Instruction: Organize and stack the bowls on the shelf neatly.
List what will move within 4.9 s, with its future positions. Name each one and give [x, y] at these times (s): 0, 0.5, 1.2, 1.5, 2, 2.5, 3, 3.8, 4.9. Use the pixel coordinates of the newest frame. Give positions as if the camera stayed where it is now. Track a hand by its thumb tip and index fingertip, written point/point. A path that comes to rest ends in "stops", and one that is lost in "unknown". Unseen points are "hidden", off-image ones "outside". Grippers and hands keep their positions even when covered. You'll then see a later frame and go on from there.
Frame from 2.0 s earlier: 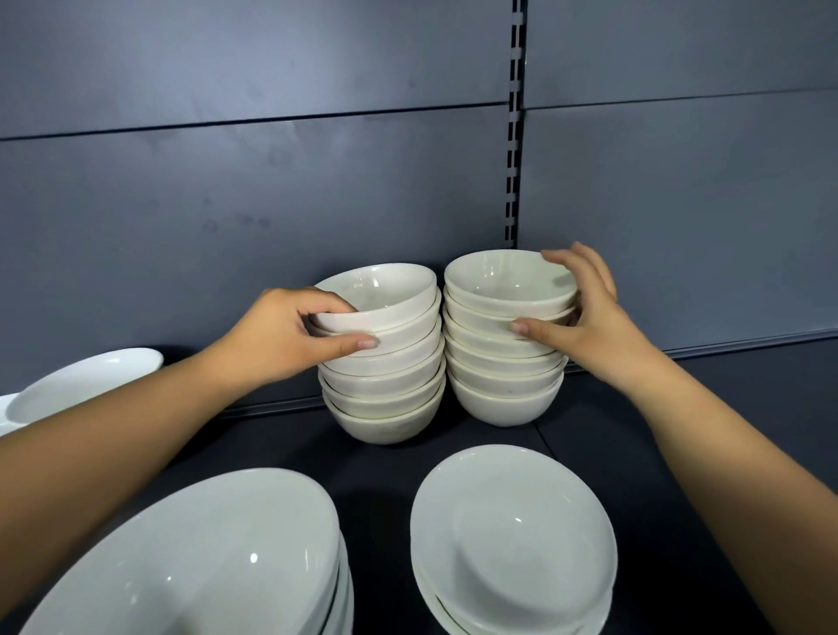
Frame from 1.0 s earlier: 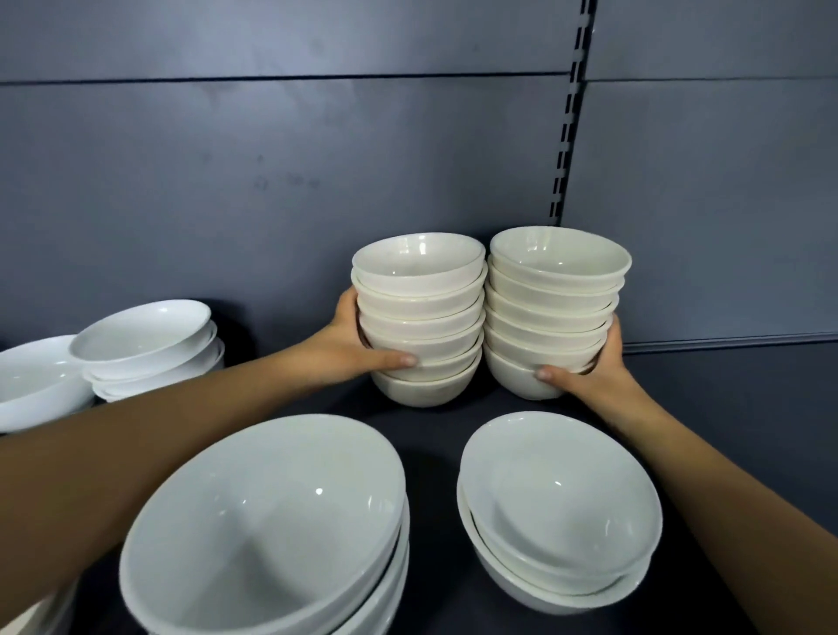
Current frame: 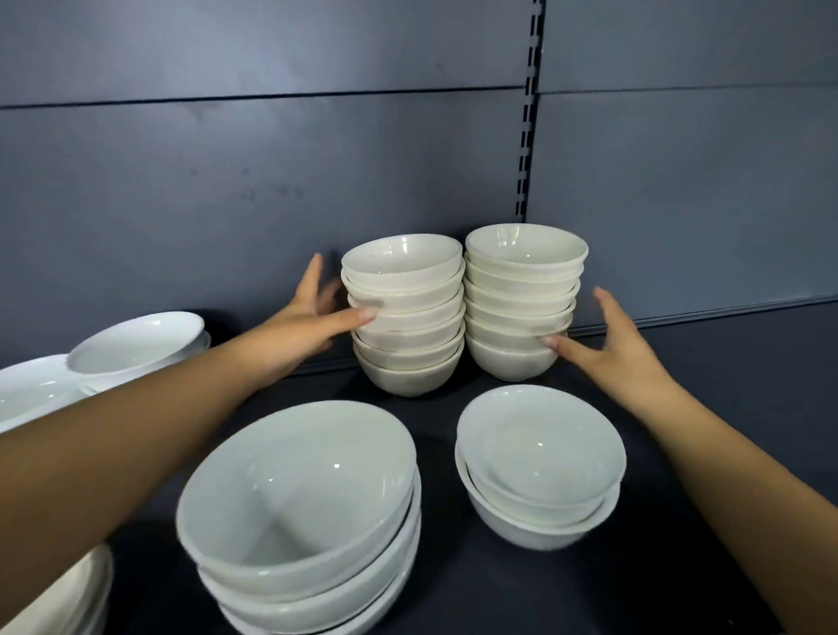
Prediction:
stack of three large white bowls: [304, 521] [304, 521] [330, 505] [320, 480] [345, 473] stops
shallow dark-rimmed white bowl: hidden [33, 601] [33, 601] [23, 595] outside outside outside outside [23, 583]
left hand: [383, 317]/[329, 243] [150, 390]/[201, 422] outside outside outside outside outside outside outside
right hand: [540, 337]/[583, 282] [422, 462]/[417, 453] [269, 608]/[405, 434] [246, 574]/[378, 435] outside/[75, 561] outside outside outside/[84, 504] outside

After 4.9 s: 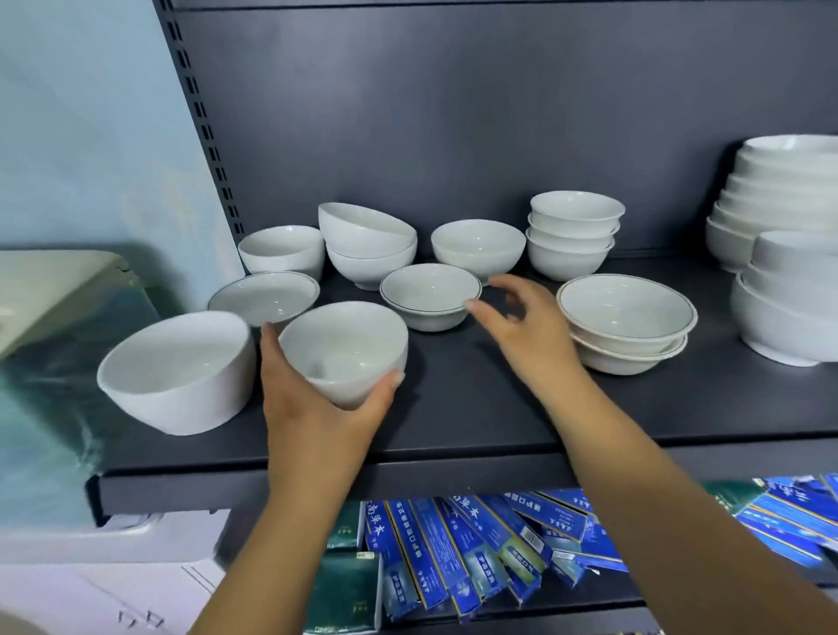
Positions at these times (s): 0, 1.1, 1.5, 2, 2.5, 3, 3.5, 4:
shallow dark-rimmed white bowl: [626, 314] [626, 314] [626, 314] [626, 314] [626, 314] [634, 343] stops
shallow dark-rimmed white bowl: [431, 296] [504, 269] [598, 277] [636, 277] [626, 295] [630, 297] stops
left hand: [400, 376]/[277, 308] [435, 347]/[308, 290] [593, 273]/[577, 256] [642, 290]/[622, 256] [627, 327]/[604, 277] [640, 348]/[595, 275] [635, 350]/[596, 277] [644, 344]/[602, 278]
right hand: [461, 300]/[479, 275] [518, 262]/[563, 264] [646, 267]/[671, 238] [674, 284]/[686, 244] [648, 328]/[673, 264] [650, 327]/[682, 283] [652, 325]/[687, 278] [651, 329]/[676, 276]

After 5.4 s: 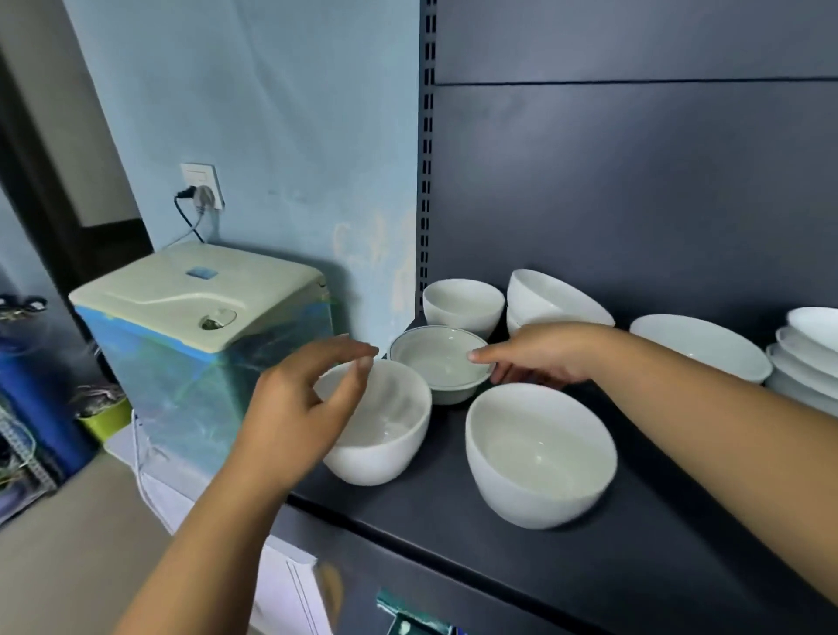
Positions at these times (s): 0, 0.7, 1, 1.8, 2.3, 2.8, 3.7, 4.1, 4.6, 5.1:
shallow dark-rimmed white bowl: [441, 363] [445, 356] [472, 296] outside outside outside outside outside outside outside
left hand: [377, 358]/[385, 351] [380, 379]/[393, 374] [385, 375]/[398, 368] outside/[768, 232] outside outside outside outside outside outside
right hand: [465, 361]/[492, 389] [489, 341]/[489, 356] [525, 285]/[523, 304] outside outside outside outside outside outside unknown

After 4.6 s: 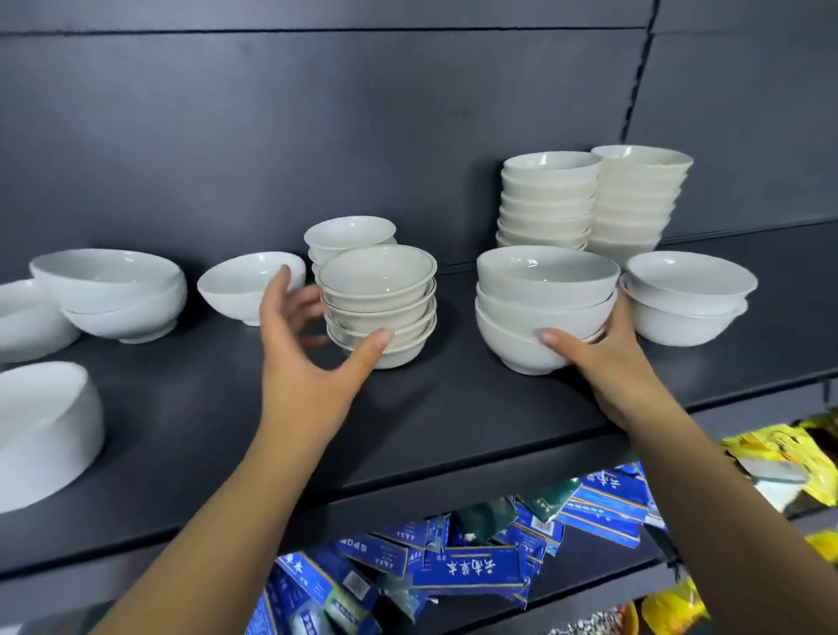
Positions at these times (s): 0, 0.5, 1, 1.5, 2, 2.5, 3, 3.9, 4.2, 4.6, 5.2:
stack of three large white bowls: [545, 308] [556, 339] [249, 372] [202, 366] [191, 376] stops
pair of nested white bowls: [686, 297] [686, 297] [686, 297] [686, 297] [686, 297] [686, 297] [686, 297] [686, 297] [686, 297] [686, 297] [651, 299]
shallow dark-rimmed white bowl: [384, 351] [384, 351] [384, 351] [384, 351] [384, 351] [388, 349] [468, 327] [451, 278] stops
shallow dark-rimmed white bowl: [381, 331] [381, 331] [381, 331] [381, 331] [381, 331] [386, 333] [467, 311] [451, 264] stops
shallow dark-rimmed white bowl: [380, 312] [380, 312] [380, 312] [380, 312] [380, 312] [383, 314] [464, 294] [449, 250] stops
shallow dark-rimmed white bowl: [377, 278] [377, 278] [377, 278] [377, 278] [377, 278] [379, 278] [463, 260] [449, 226] stops
left hand: [397, 334]/[304, 259] [533, 407]/[464, 308] [250, 474]/[162, 360] [199, 439]/[127, 358] [341, 407]/[315, 339] [402, 349]/[344, 301] [489, 325]/[426, 283] [475, 275]/[425, 255] [471, 272]/[428, 259] [555, 297]/[542, 285] [579, 399]/[572, 369]
right hand: [528, 342]/[569, 271] [571, 396]/[555, 299] [270, 444]/[283, 308] [200, 416]/[225, 320] [444, 310]/[445, 286] [409, 332]/[405, 298] [487, 318]/[481, 292] [520, 339]/[517, 312] [523, 337]/[520, 319] [728, 242]/[741, 213] [634, 330]/[699, 263]

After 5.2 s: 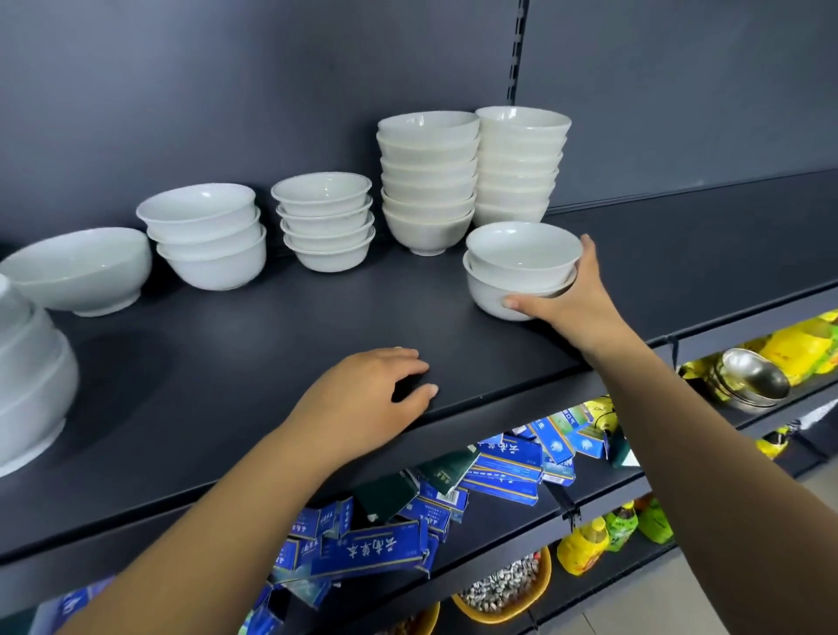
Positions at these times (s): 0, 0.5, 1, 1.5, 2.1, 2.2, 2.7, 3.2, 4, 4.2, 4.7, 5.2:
stack of three large white bowls: [31, 377] [31, 377] [31, 377] [31, 377] [31, 377] [31, 377] [31, 377] [31, 377] outside outside outside outside
pair of nested white bowls: [521, 268] [362, 286] [324, 303] [292, 309] [295, 304] [301, 300] stops
left hand: [437, 377]/[438, 346] [279, 391]/[274, 378] [236, 399]/[239, 374] [262, 335]/[229, 285] [275, 327]/[247, 267] [283, 320]/[254, 260] [196, 311]/[199, 289] outside outside outside outside outside
right hand: [502, 301]/[567, 229] [346, 332]/[371, 251] [314, 358]/[328, 264] [293, 325]/[290, 264] [307, 313]/[291, 264] [313, 309]/[298, 262] [275, 261]/[256, 168] outside outside outside outside outside

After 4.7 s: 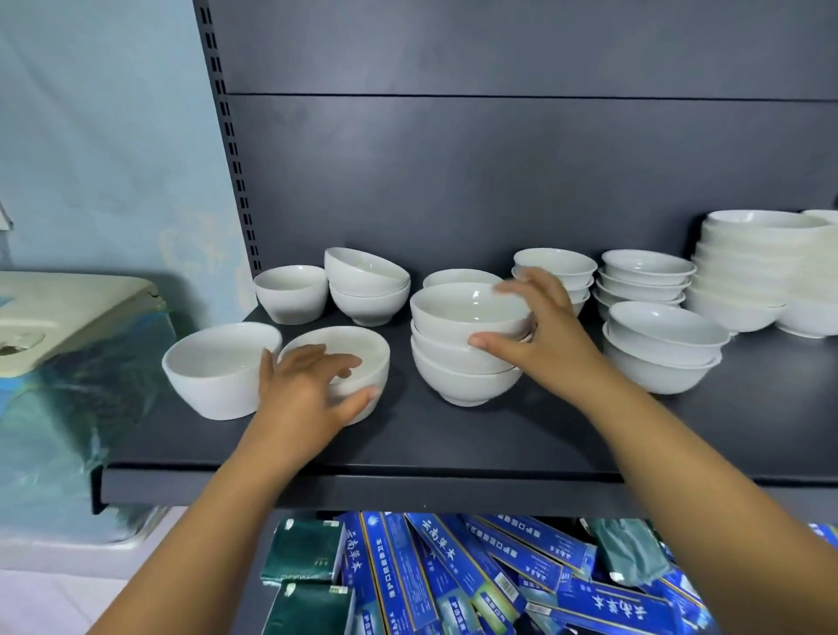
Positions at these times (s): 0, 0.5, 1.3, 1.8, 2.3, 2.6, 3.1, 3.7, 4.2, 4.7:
stack of three large white bowls: [469, 342] [467, 341] [505, 338] stops
pair of nested white bowls: [663, 346] [663, 346] [661, 345] [655, 267] [578, 226] [562, 240] [550, 246] [553, 246] [545, 246] [545, 239]
left hand: [384, 394]/[358, 365] [461, 371]/[407, 282] [678, 377]/[630, 333] [680, 287]/[629, 244] [602, 238]/[558, 224] [559, 261]/[557, 246] [564, 285]/[531, 261] [572, 281]/[523, 246] [553, 282]/[522, 239] [573, 268]/[520, 228]
right hand: [468, 336]/[481, 294] [479, 340]/[512, 294] [697, 351]/[690, 303] [701, 266]/[687, 241] [599, 218]/[594, 201] [577, 238]/[576, 219] [560, 236]/[560, 227] [564, 293]/[579, 261] [559, 292]/[581, 256] [562, 276]/[562, 255]

